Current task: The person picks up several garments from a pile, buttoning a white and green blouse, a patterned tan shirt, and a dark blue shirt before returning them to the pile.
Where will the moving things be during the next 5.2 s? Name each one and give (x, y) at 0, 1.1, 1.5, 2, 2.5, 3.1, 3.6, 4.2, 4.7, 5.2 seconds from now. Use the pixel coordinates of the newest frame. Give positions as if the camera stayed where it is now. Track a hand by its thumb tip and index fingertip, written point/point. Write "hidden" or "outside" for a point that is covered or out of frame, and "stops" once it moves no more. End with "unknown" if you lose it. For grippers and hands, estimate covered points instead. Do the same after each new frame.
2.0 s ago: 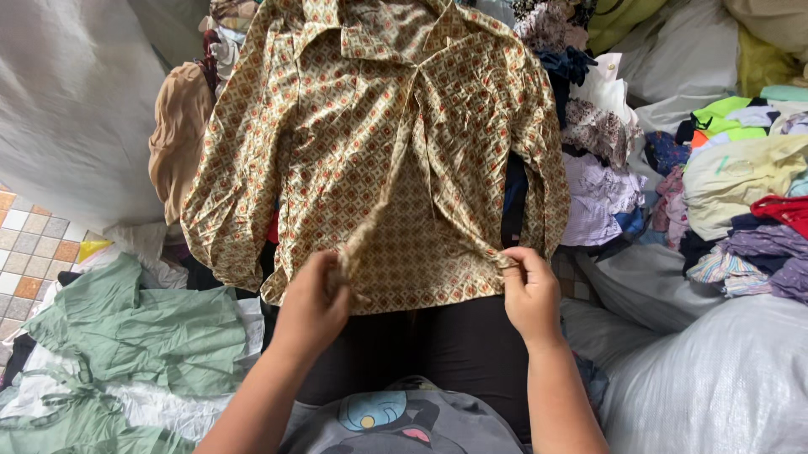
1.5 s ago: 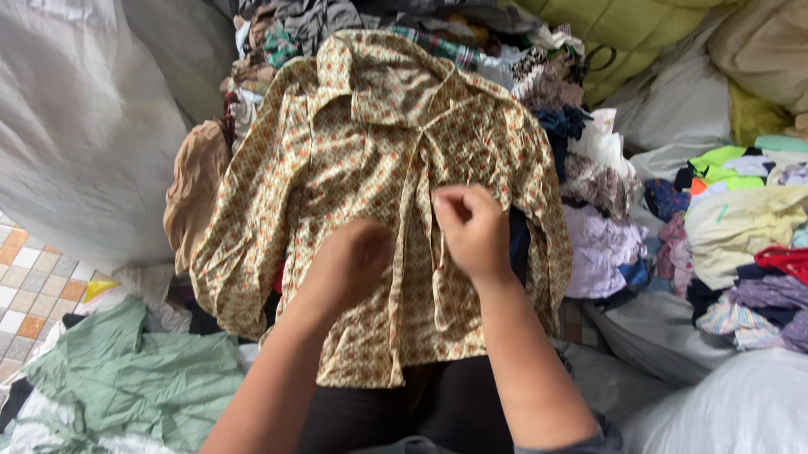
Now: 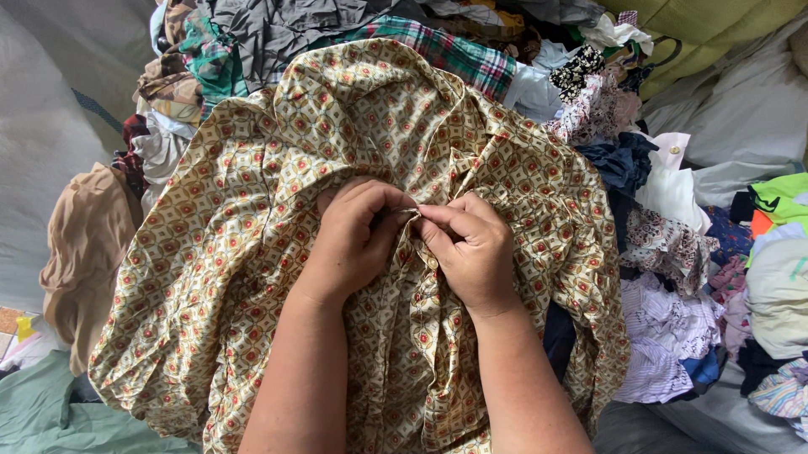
tan patterned button-up shirt: (385, 296) (383, 302) (383, 303) (383, 303) (381, 304) (384, 303) (374, 300) (383, 324) (391, 336) (370, 379)
left hand: (409, 211)/(408, 209) (404, 227)/(409, 218) (406, 220)/(407, 216) (403, 223)/(404, 217) (409, 221)/(409, 217) (407, 229)/(409, 222) (357, 208)/(331, 276) (449, 266)/(381, 246) (395, 281)/(392, 266) (369, 332)/(365, 350)
right hand: (419, 217)/(419, 210) (419, 226)/(417, 221) (415, 222)/(416, 217) (421, 226)/(413, 216) (422, 227)/(416, 223) (423, 218)/(429, 218) (453, 306)/(486, 315) (561, 202)/(579, 188) (553, 232)/(558, 225) (455, 314)/(441, 295)

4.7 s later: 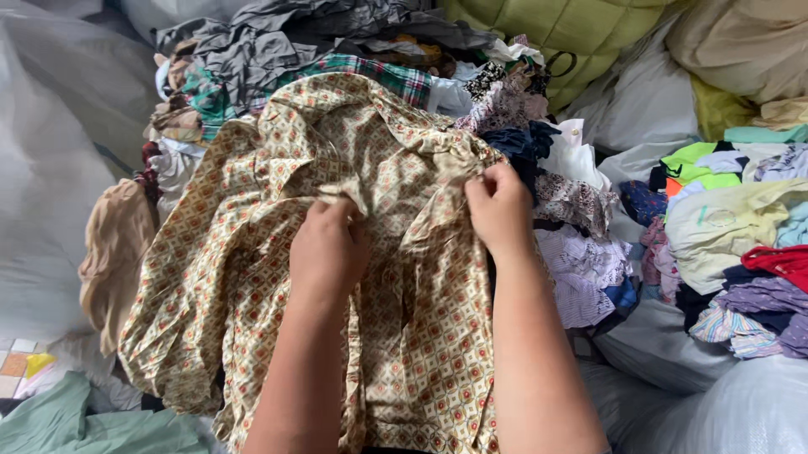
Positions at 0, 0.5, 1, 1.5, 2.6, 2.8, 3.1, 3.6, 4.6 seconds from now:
tan patterned button-up shirt: (360, 277) (342, 297) (347, 288) (341, 282) (334, 277) (342, 271) (343, 268) (342, 271) (328, 338)
left hand: (356, 232)/(353, 222) (338, 262)/(338, 283) (365, 279)/(359, 272) (335, 288)/(329, 239) (307, 200)/(314, 197) (307, 164)/(316, 163) (319, 131)/(320, 121) outside/(336, 408) outside
right hand: (468, 184)/(473, 181) (392, 230)/(382, 220) (389, 275)/(383, 268) (382, 261)/(382, 257) (401, 173)/(405, 163) (403, 169)/(409, 165) (393, 154)/(416, 129) (414, 359)/(416, 335) outside

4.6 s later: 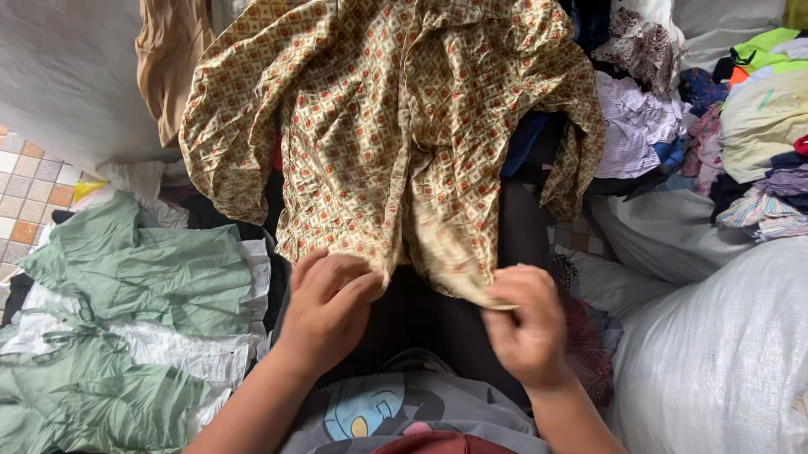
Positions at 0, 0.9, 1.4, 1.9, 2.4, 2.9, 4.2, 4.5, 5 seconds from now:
tan patterned button-up shirt: (398, 88) (403, 89) (412, 94) (398, 97) (391, 113) (393, 113) (395, 107) stops
left hand: (367, 284)/(378, 283) (457, 280)/(441, 270) (440, 317)/(401, 314) (346, 329)/(354, 321) (367, 285)/(347, 268) (375, 296)/(382, 291) (396, 290)/(379, 217) (394, 272)/(376, 223) (388, 213)/(386, 204)
right hand: (492, 295)/(487, 288) (509, 203)/(519, 183) (442, 269)/(453, 263) (397, 305)/(400, 307) (399, 278)/(395, 278) (409, 255)/(408, 238) (417, 244)/(409, 243) (411, 248)/(407, 249) (409, 231)/(421, 226)

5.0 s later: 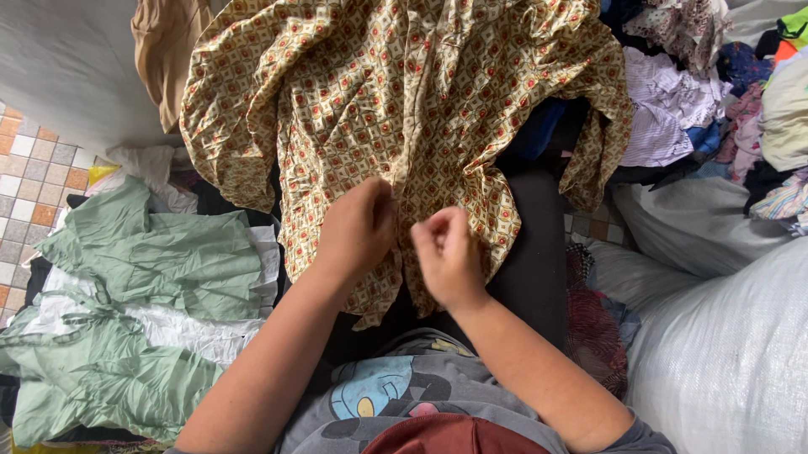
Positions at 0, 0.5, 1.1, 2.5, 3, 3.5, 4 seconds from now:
left hand: (395, 208)/(393, 200) (379, 218)/(378, 200) (361, 204)/(356, 189) (392, 226)/(387, 195) (386, 223)/(373, 199) (382, 212)/(382, 218) (395, 216)/(388, 211)
right hand: (417, 228)/(430, 223) (415, 214)/(410, 213) (378, 247)/(372, 248) (381, 209)/(385, 205) (403, 204)/(396, 207) (393, 208)/(393, 207) (407, 212)/(405, 205)

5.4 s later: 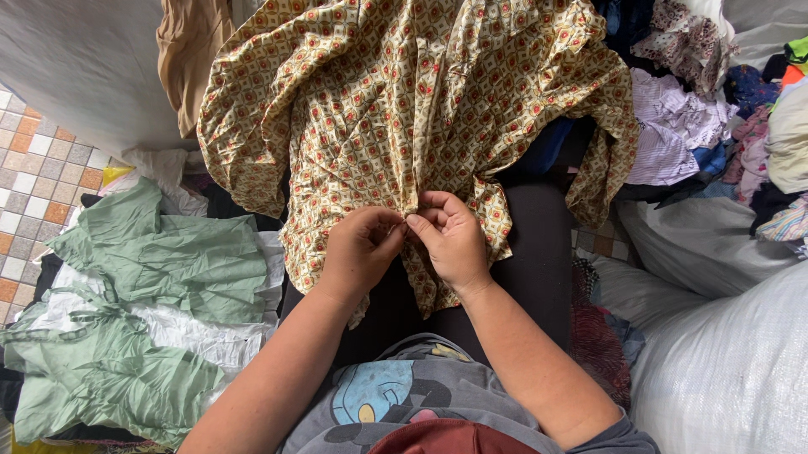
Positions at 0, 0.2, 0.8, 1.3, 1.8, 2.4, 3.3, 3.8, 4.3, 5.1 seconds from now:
left hand: (403, 227)/(399, 222) (406, 226)/(404, 219) (397, 189)/(399, 183) (400, 189)/(398, 175) (394, 188)/(396, 180) (400, 184)/(379, 164) (404, 184)/(401, 170) (405, 186)/(404, 171) (407, 183)/(407, 174) (413, 142)/(403, 137)
right hand: (408, 215)/(418, 197) (411, 212)/(414, 194) (400, 221)/(400, 208) (400, 221)/(402, 214) (415, 179)/(410, 188) (412, 185)/(419, 181) (414, 173)/(419, 177) (415, 170)/(417, 175) (414, 174)/(411, 183) (417, 174)/(418, 186)

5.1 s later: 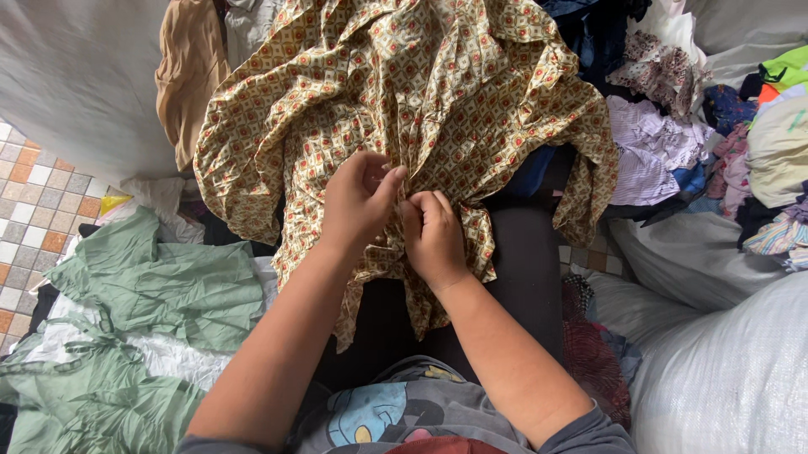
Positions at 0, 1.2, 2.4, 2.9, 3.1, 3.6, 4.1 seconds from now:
left hand: (401, 172)/(391, 167) (406, 174)/(390, 163) (399, 165)/(394, 152) (408, 169)/(404, 157) (414, 174)/(405, 158) (406, 164)/(407, 158) (304, 212)/(291, 229)
right hand: (407, 201)/(408, 213) (416, 167)/(420, 170) (416, 156)/(414, 165) (415, 165)/(411, 172) (422, 167)/(411, 172) (423, 161)/(413, 167) (472, 256)/(479, 245)

